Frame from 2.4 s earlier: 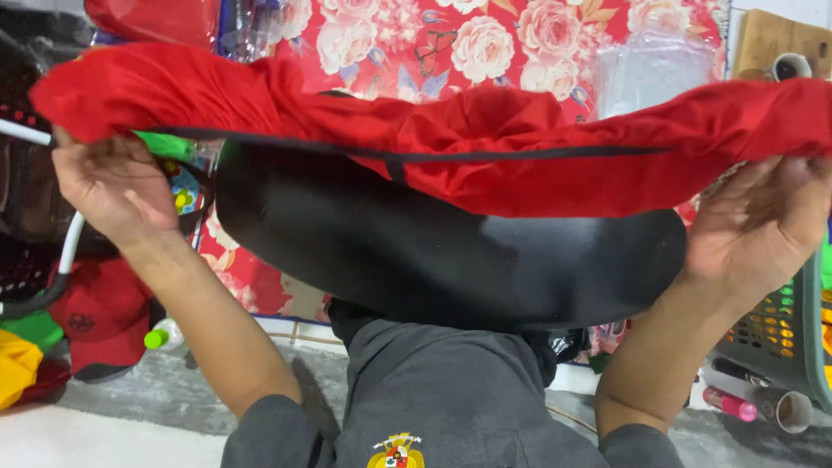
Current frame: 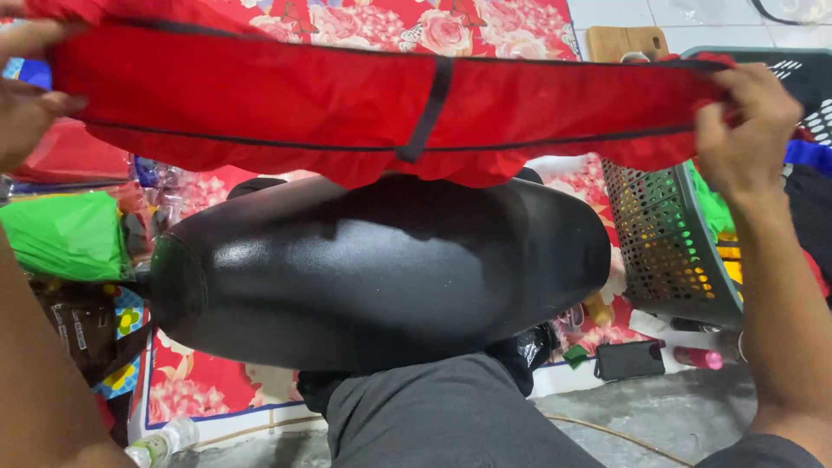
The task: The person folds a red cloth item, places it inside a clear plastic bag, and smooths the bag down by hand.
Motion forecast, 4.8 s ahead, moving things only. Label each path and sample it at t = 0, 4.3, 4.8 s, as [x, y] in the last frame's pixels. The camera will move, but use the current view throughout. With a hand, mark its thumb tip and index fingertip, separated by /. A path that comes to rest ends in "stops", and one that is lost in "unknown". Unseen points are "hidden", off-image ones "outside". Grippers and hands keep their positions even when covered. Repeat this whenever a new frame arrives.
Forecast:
red cloth seat cover with black elastic trim: [390, 107] [390, 174] [389, 171]
right hand: [715, 105]/[708, 77] [726, 182]/[717, 137] [724, 137]/[719, 123]

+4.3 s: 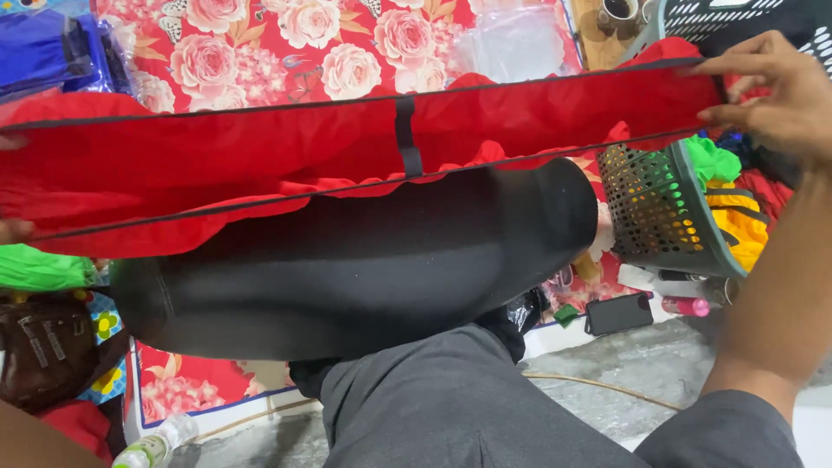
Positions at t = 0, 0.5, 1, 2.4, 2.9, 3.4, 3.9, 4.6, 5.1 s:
red cloth seat cover with black elastic trim: [364, 143] [363, 140] [372, 135] [360, 182] [346, 188] [346, 183] [313, 192] [328, 193] [337, 192]
right hand: [708, 124]/[699, 76] [707, 76]/[702, 61] [688, 147]/[687, 145] [419, 257]/[417, 235] [412, 239]/[407, 230] [410, 244]/[403, 232] [396, 252]/[393, 255] [389, 262]/[387, 262] [389, 264]/[386, 264]

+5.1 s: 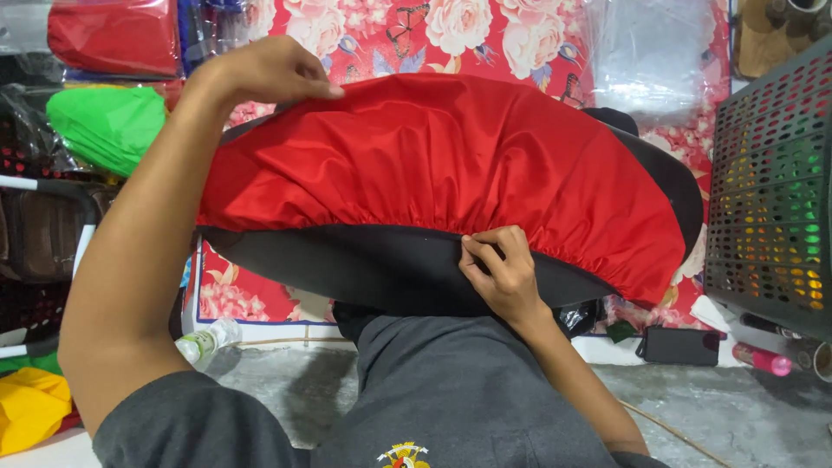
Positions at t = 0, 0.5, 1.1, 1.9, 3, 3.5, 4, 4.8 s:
red cloth seat cover with black elastic trim: [435, 153] [437, 155] [442, 157] [433, 150] [411, 165] [443, 161] [617, 159] [563, 173]
left hand: [333, 96]/[316, 95] [322, 75]/[317, 91] [309, 58]/[280, 95] [196, 218]/[191, 209] [83, 300]/[104, 291] unknown
right hand: [469, 242]/[467, 242] [465, 238]/[467, 243] [466, 240]/[467, 243] [459, 238]/[460, 233] [444, 248]/[442, 238] [458, 235]/[448, 235] [466, 256]/[452, 259] [482, 256]/[468, 256]

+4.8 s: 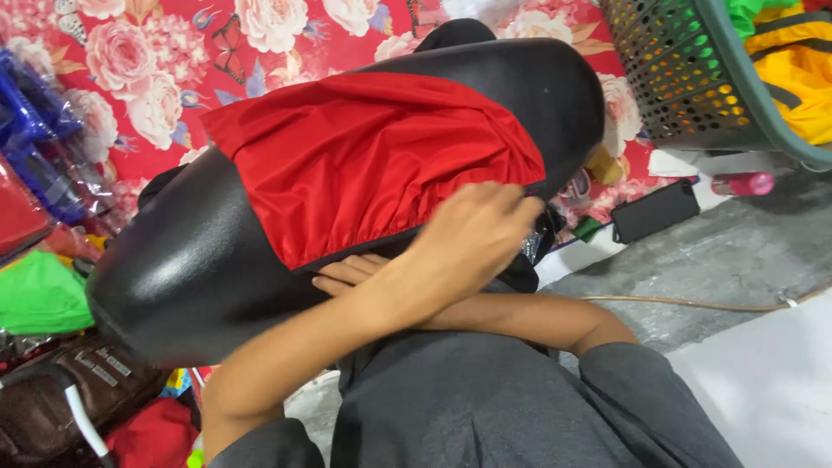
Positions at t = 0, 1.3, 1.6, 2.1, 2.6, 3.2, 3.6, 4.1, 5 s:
red cloth seat cover with black elastic trim: [370, 156] [322, 193] [326, 189] [312, 178] [330, 176] [352, 170] [353, 170] [352, 170] [366, 163]
left hand: [516, 221]/[524, 210] [291, 278]/[282, 278] [289, 278]/[281, 276] [287, 277]/[278, 277] [291, 279]/[278, 280] [293, 279]/[281, 279] [295, 283]/[282, 282] [287, 278]/[277, 284] [464, 230]/[468, 209]
right hand: [338, 278]/[333, 281] [194, 102]/[210, 98] [194, 82]/[234, 84] [194, 77]/[250, 86] [276, 61]/[312, 81] [411, 80]/[412, 57] [452, 74]/[453, 65] [536, 187]/[546, 123] [544, 192]/[564, 156]

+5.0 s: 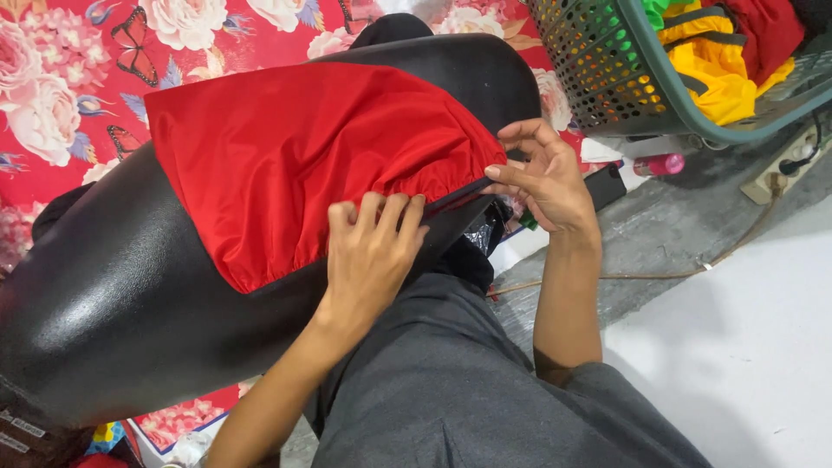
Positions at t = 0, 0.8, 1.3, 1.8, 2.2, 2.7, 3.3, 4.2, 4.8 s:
red cloth seat cover with black elastic trim: [312, 159] [308, 151] [322, 158] [316, 159] [248, 186] [218, 209] [195, 182] [217, 182] [220, 190]
left hand: [420, 215]/[420, 192] [411, 212]/[414, 211] [364, 250]/[365, 240] [262, 301]/[230, 290] [140, 318]/[119, 314] [124, 349]/[93, 350] [31, 292]/[2, 283] [285, 271]/[298, 259] [266, 294]/[276, 293]
right hand: [491, 169]/[505, 133] [483, 182]/[492, 152] [490, 183]/[498, 147] [486, 180]/[493, 149] [456, 213]/[455, 170] [424, 207]/[430, 179] [406, 195]/[421, 181] [377, 255]/[399, 253] [337, 308]/[360, 301]

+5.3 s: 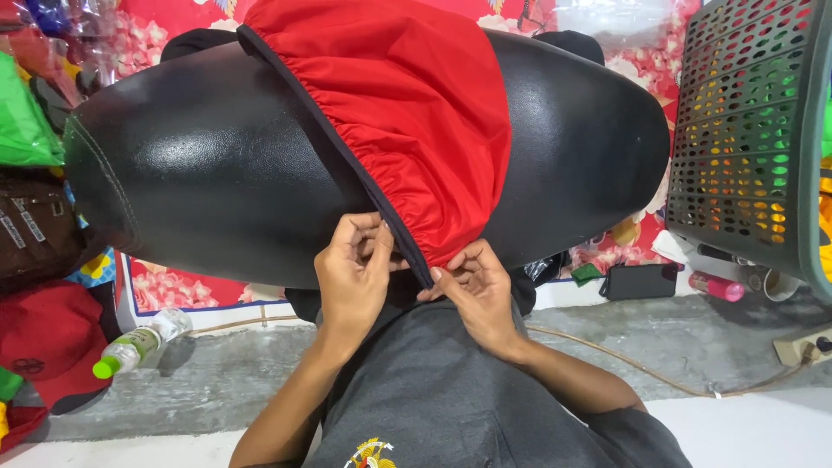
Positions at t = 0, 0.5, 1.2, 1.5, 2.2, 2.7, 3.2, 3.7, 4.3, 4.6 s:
red cloth seat cover with black elastic trim: [406, 110] [406, 115] [388, 127] [389, 137] [438, 160] [450, 162] [454, 162] [457, 166] [454, 171] [472, 164]
left hand: [389, 224]/[391, 221] [407, 233]/[385, 223] [359, 253]/[340, 247] [371, 257]/[354, 258] [355, 266]/[340, 260] [353, 268]/[340, 251] [350, 270]/[333, 250] [355, 267]/[338, 247] [359, 269]/[345, 256] [366, 259]/[374, 247]
right hand: [432, 268]/[450, 265] [435, 290]/[459, 288] [447, 123]/[450, 82] [347, 8]/[359, 5] [375, 7]/[397, 19] [505, 3]/[540, 30] [588, 50]/[596, 37] [603, 62]/[602, 44] [553, 178]/[594, 160] [385, 354]/[375, 325]

